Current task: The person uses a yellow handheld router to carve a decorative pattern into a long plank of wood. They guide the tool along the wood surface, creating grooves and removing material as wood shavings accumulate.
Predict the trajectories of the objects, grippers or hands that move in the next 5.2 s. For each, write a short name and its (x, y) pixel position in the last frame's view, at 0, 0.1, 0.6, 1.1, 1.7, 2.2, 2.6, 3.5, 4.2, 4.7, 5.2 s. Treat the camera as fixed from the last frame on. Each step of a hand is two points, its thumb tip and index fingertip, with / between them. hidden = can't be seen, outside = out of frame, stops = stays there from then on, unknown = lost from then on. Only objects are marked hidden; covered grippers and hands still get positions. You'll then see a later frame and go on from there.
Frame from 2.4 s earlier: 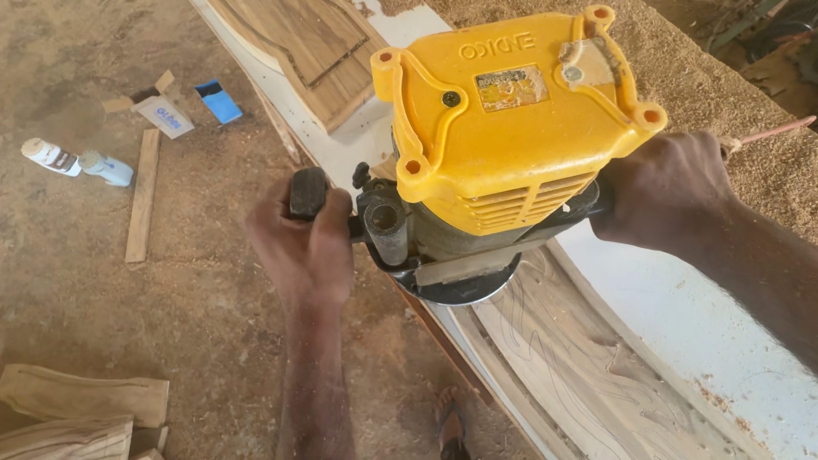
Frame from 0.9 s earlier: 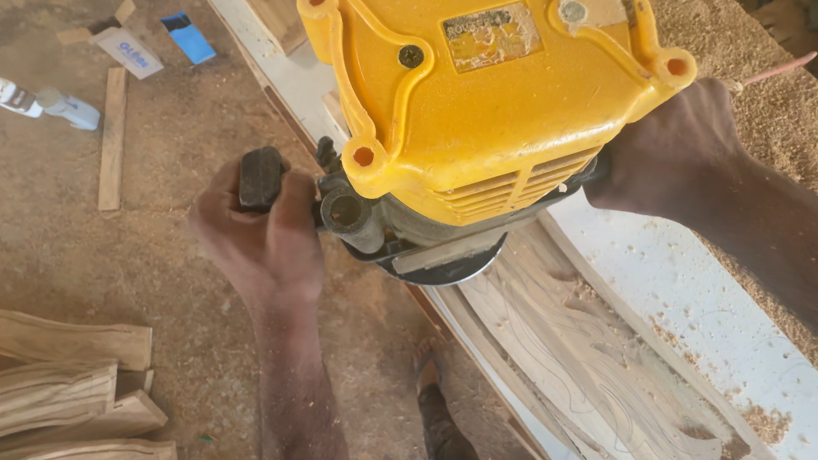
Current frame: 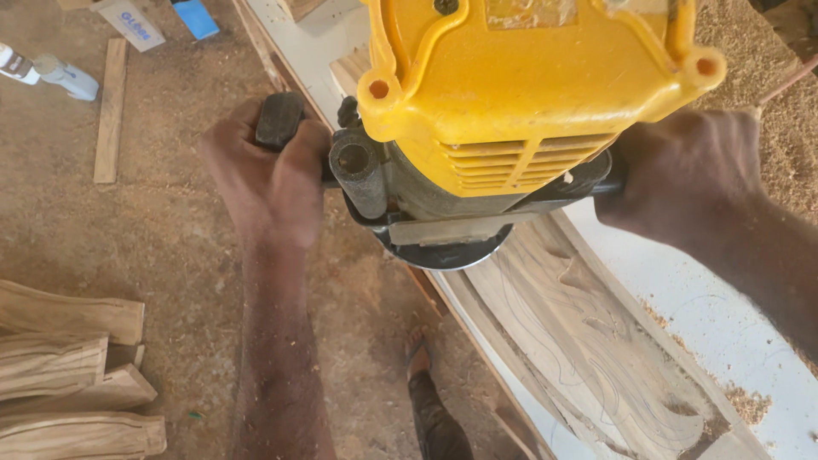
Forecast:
yellow handheld router: (483, 128) (484, 126) (491, 127) (498, 142) (494, 149) (473, 116) (485, 109) (489, 101) (502, 99) (507, 89) (487, 45)
left hand: (310, 136)/(302, 148) (311, 134)/(304, 138) (327, 106)/(320, 108) (372, 77)/(361, 93) (369, 72)/(370, 69) (286, 150)/(290, 150) (299, 127)/(294, 123) (312, 125)/(296, 110) (323, 131)/(311, 119) (326, 116)/(317, 110) (320, 74)/(313, 69)
right hand: (629, 161)/(643, 178) (628, 165)/(641, 177) (621, 174)/(636, 174) (653, 263)/(683, 247) (659, 295)/(681, 275) (608, 161)/(622, 143) (623, 160)/(632, 139) (616, 148)/(625, 126) (632, 146)/(643, 128) (634, 133)/(645, 115) (620, 115)/(627, 94)

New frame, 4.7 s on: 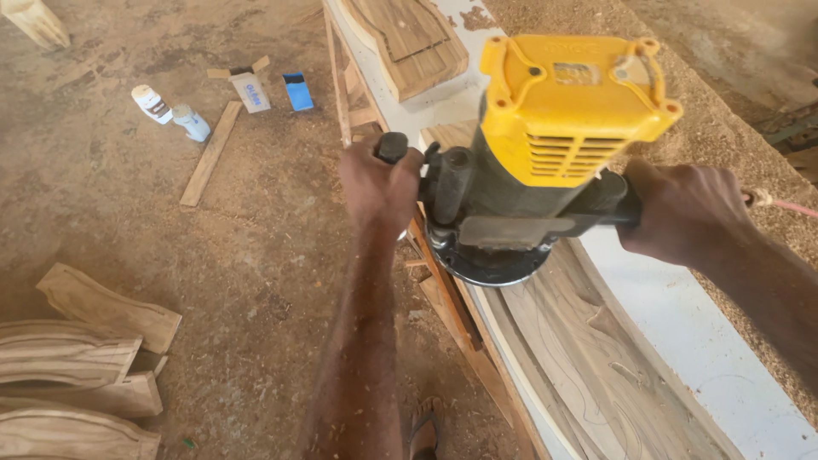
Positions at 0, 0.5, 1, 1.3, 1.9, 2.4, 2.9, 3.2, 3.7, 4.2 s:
yellow handheld router: (537, 161) (526, 132) (518, 108) (513, 111) (531, 151) (510, 112) (529, 166) (516, 133) (523, 155) (518, 119)
left hand: (410, 155)/(402, 152) (410, 130)/(405, 127) (404, 107)/(392, 105) (406, 110)/(399, 104) (410, 140)/(407, 140) (404, 105)/(399, 101) (413, 149)/(407, 144) (406, 126)/(403, 130) (402, 144)/(401, 146) (410, 113)/(405, 107)
right hand: (632, 212)/(640, 200) (622, 198)/(628, 184) (611, 173)/(615, 161) (608, 180)/(611, 164) (627, 207)/(636, 198) (607, 183)/(606, 163) (629, 225)/(639, 208) (613, 199)/(620, 179) (620, 217)/(629, 199) (611, 192)/(616, 177)

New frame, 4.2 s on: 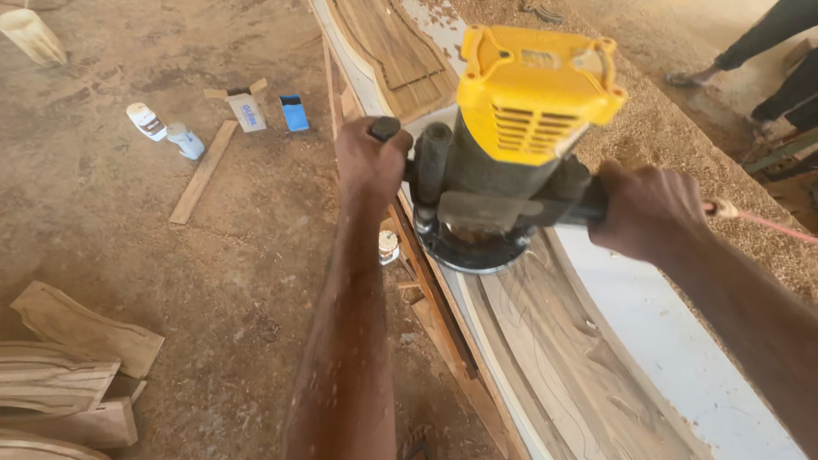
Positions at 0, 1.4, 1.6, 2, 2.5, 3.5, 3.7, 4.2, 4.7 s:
yellow handheld router: (511, 151) (512, 147) (492, 140) (488, 137) (485, 142) (471, 128) (472, 133) (477, 127) (452, 107)
left hand: (404, 143)/(399, 135) (405, 134)/(402, 134) (391, 124)/(386, 122) (386, 125)/(382, 126) (384, 132)/(379, 125) (372, 121)/(356, 115) (375, 124)/(365, 120) (369, 115)/(370, 114) (359, 99)/(358, 102)
right hand: (604, 224)/(608, 209) (601, 208)/(608, 193) (584, 200)/(586, 184) (580, 197)/(585, 182) (576, 196)/(581, 180) (563, 179)/(570, 167) (562, 181)/(568, 167) (556, 173)/(562, 163) (538, 158)/(543, 143)

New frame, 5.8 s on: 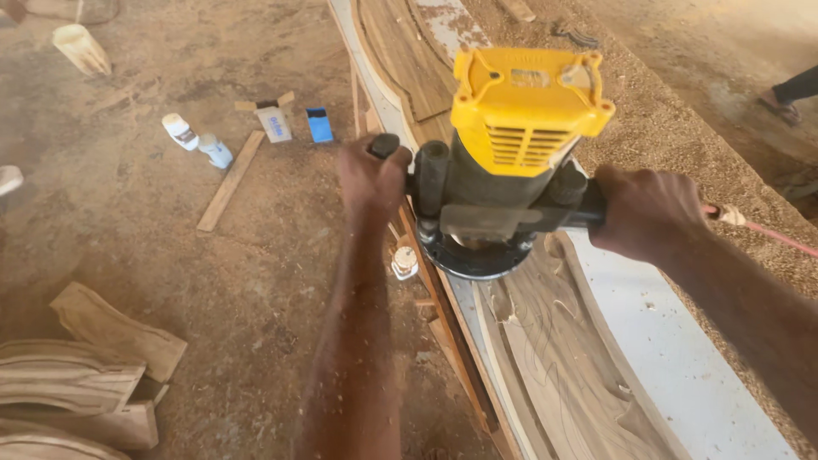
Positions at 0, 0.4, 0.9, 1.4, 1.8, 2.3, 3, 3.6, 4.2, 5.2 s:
yellow handheld router: (506, 164) (520, 170) (538, 188) (514, 169) (535, 195) (498, 167) (521, 170) (521, 175) (559, 184) (561, 170)
left hand: (403, 150)/(399, 143) (418, 153)/(410, 148) (430, 176)/(423, 170) (415, 160)/(412, 160) (430, 179)/(428, 174) (406, 151)/(400, 148) (415, 157)/(410, 154) (420, 161)/(418, 160) (439, 163)/(434, 158) (456, 144)/(452, 153)
right hand: (601, 220)/(607, 205) (618, 231)/(622, 216) (633, 244)/(641, 230) (613, 228)/(619, 211) (638, 255)/(644, 238) (600, 224)/(606, 205) (612, 228)/(618, 211) (621, 230)/(624, 217) (645, 237)/(652, 229) (644, 227)/(654, 218)

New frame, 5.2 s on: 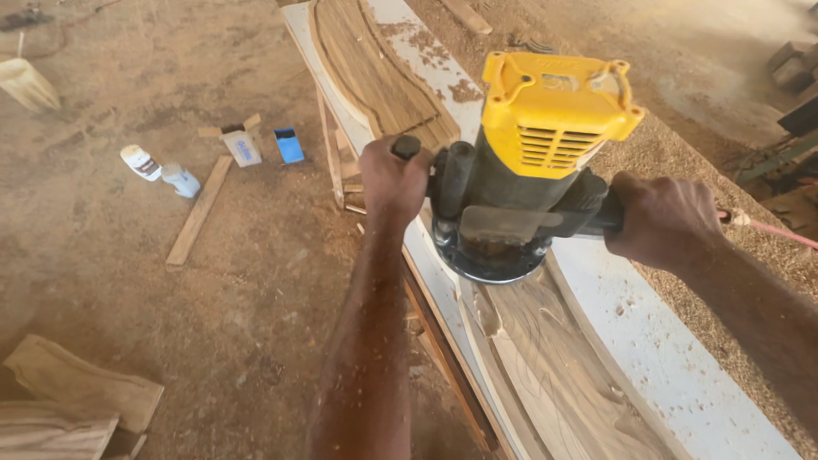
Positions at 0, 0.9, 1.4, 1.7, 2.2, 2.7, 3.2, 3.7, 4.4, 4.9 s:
yellow handheld router: (529, 169) (524, 190) (526, 186) (523, 176) (526, 187) (526, 189) (512, 180) (499, 176) (498, 173) (491, 174)
left hand: (424, 150)/(420, 160) (413, 172)/(410, 179) (412, 164)/(408, 166) (412, 167)/(408, 170) (413, 164)/(412, 170) (412, 172)/(408, 175) (408, 168)/(403, 165) (399, 163)/(395, 160) (397, 163)/(396, 166) (396, 157)/(387, 152)
right hand: (614, 218)/(623, 208) (612, 234)/(621, 221) (609, 224)/(620, 219) (611, 226)/(616, 219) (612, 229)/(621, 222) (610, 235)/(619, 226) (606, 235)/(612, 222) (592, 230)/(599, 212) (589, 227)/(597, 209) (585, 226)/(592, 208)

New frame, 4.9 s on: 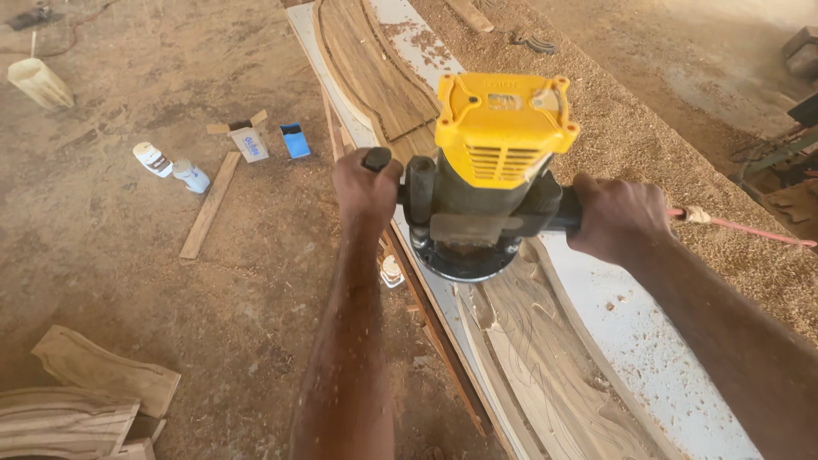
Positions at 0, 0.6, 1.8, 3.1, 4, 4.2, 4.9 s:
yellow handheld router: (488, 176) (484, 175) (476, 245) (459, 236) (505, 193) (510, 188) (518, 176)
left hand: (397, 161)/(389, 156) (392, 166)/(387, 163) (391, 220)/(384, 218) (389, 210)/(380, 215) (405, 182)/(398, 186) (412, 174)/(406, 182) (432, 152)/(424, 161)
right hand: (579, 225)/(586, 208) (572, 223)/(583, 210) (581, 274)/(577, 258) (564, 263)/(564, 239) (588, 239)/(598, 227) (591, 232)/(604, 223) (599, 234)/(615, 226)

